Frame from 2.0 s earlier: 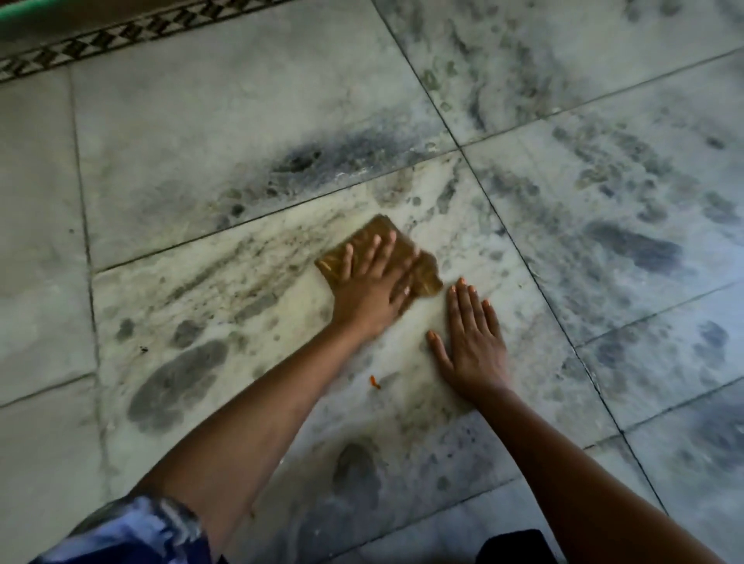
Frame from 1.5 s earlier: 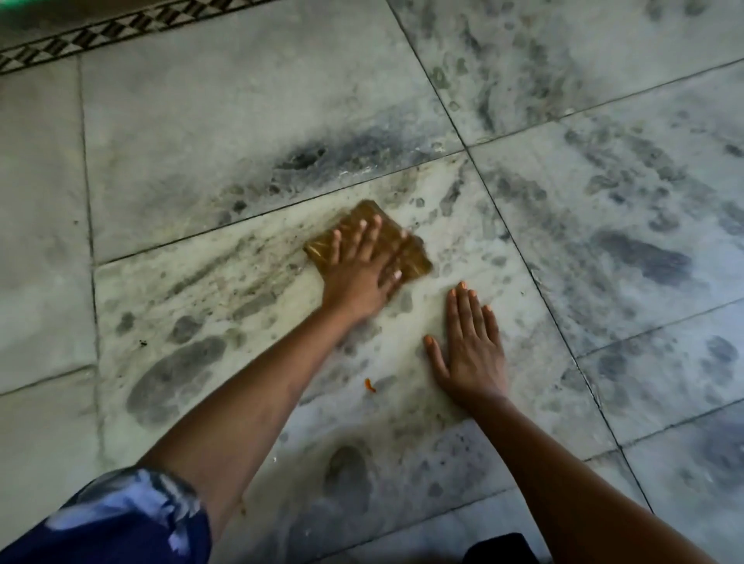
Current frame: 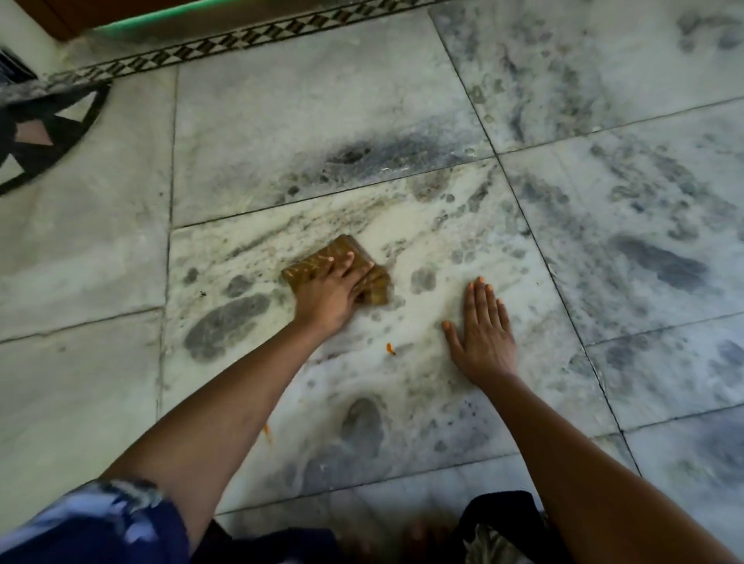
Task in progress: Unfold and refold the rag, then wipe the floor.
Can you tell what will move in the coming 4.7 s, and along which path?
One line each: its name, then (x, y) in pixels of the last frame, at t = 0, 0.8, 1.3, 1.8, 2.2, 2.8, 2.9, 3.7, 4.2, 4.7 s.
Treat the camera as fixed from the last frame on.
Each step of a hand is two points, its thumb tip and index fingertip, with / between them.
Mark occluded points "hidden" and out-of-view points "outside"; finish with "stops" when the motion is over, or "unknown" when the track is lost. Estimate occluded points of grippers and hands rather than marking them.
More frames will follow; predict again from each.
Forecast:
brown patterned rag: (337, 273) (395, 312) (358, 287) (332, 293) (289, 351) (232, 412) (224, 385) (242, 357) (211, 368) (203, 410)
left hand: (362, 284)/(366, 258) (424, 343)/(426, 299) (387, 305)/(386, 269) (360, 303)/(356, 269) (313, 373)/(307, 333) (260, 423)/(251, 386) (257, 393)/(244, 358) (275, 361)/(264, 325) (242, 373)/(229, 340) (231, 424)/(230, 386)
right hand: (448, 322)/(474, 283) (455, 350)/(475, 309) (455, 351)/(475, 310) (453, 350)/(469, 309) (390, 327)/(400, 288) (346, 361)/(343, 322) (347, 360)/(344, 321) (378, 380)/(386, 331) stops

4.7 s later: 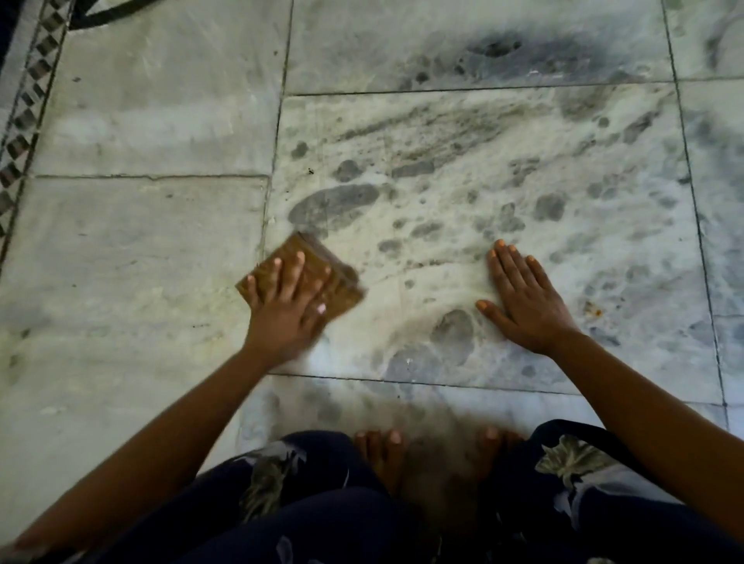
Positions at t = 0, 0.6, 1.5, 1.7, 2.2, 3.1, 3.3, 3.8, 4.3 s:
brown patterned rag: (300, 285) (354, 301) (478, 280) (534, 247) (570, 253) (574, 324) (555, 254) (558, 327) (571, 222)
left hand: (327, 303)/(324, 270) (370, 339)/(382, 297) (485, 317)/(510, 280) (556, 282)/(578, 244) (590, 294)/(608, 247) (594, 373)/(612, 325) (579, 286)/(586, 240) (567, 371)/(597, 338) (590, 255)/(609, 218)
right hand: (479, 298)/(496, 249) (477, 295)/(494, 259) (614, 353)/(656, 305) (621, 367)/(659, 318) (621, 371)/(660, 320) (629, 379)/(673, 323) (632, 381)/(679, 322) (634, 382)/(672, 323) (631, 357)/(672, 317)

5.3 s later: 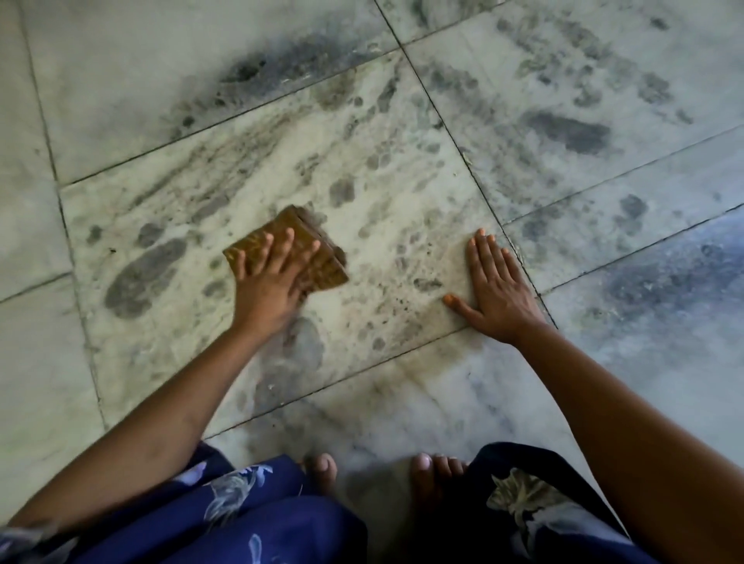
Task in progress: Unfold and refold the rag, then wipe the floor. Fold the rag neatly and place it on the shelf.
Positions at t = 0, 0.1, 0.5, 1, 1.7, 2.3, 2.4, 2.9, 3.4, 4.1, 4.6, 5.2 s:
brown patterned rag: (286, 255) (281, 227) (318, 288) (275, 271) (66, 36) hidden hidden hidden hidden hidden hidden hidden
left hand: (310, 278)/(313, 243) (305, 245)/(305, 220) (334, 312)/(343, 287) (251, 245)/(277, 251) outside unknown
right hand: (446, 293)/(472, 238) (446, 293)/(472, 237) (436, 288)/(463, 236) (363, 263)/(369, 222) outside unknown

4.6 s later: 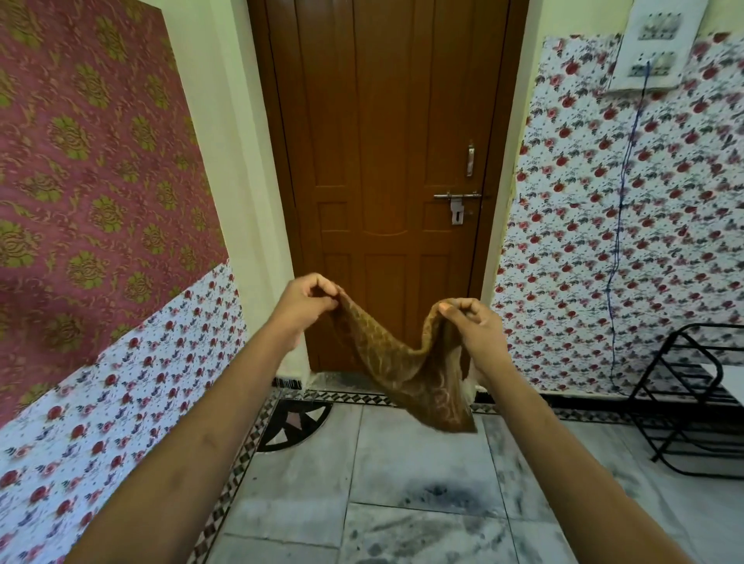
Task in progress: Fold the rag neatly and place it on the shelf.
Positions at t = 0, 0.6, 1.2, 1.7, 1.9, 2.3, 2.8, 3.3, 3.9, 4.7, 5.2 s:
brown patterned rag: (407, 366) (417, 365) (418, 386) (433, 418) (430, 420) (427, 387) (425, 385) (463, 395) (468, 318) (415, 384) (419, 392)
left hand: (333, 302)/(336, 294) (344, 301)/(342, 301) (373, 319)/(368, 319) (425, 344)/(426, 333) (432, 330)/(431, 328) (422, 312)/(435, 316) (382, 328)/(399, 326) (453, 340)/(447, 336) (461, 237)/(471, 237) (382, 343)/(389, 330) (425, 365)/(422, 362)
right hand: (442, 305)/(443, 305) (513, 303)/(512, 301) (469, 324)/(471, 321) (429, 338)/(432, 334) (446, 333)/(436, 330) (456, 335)/(463, 327) (455, 312)/(447, 316) (473, 286)/(456, 309) (493, 359)/(453, 360) (449, 378)/(454, 372) (444, 335)/(426, 350)

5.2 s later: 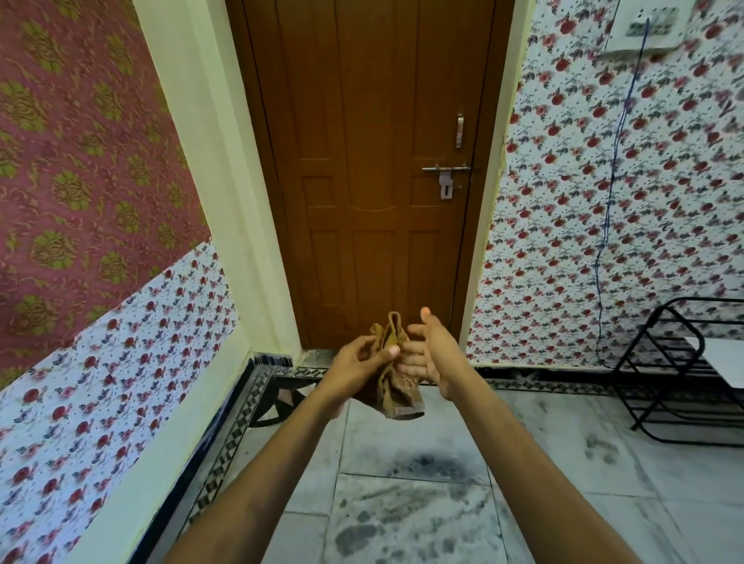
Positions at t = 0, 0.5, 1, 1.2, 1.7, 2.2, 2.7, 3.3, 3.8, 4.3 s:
brown patterned rag: (391, 372) (387, 372) (384, 374) (383, 372) (398, 399) (564, 406) (715, 385) outside outside outside
left hand: (396, 345)/(395, 342) (357, 342)/(375, 352) (380, 383)/(369, 352) (370, 353)/(363, 340) (383, 382)/(381, 369) (548, 388)/(538, 372) (703, 368)/(686, 354) outside outside outside
right hand: (417, 314)/(399, 329) (415, 337)/(406, 350) (418, 319)/(405, 330) (417, 318)/(404, 329) (419, 392)/(419, 381) (587, 401)/(586, 386) (737, 382)/(728, 371) outside outside outside

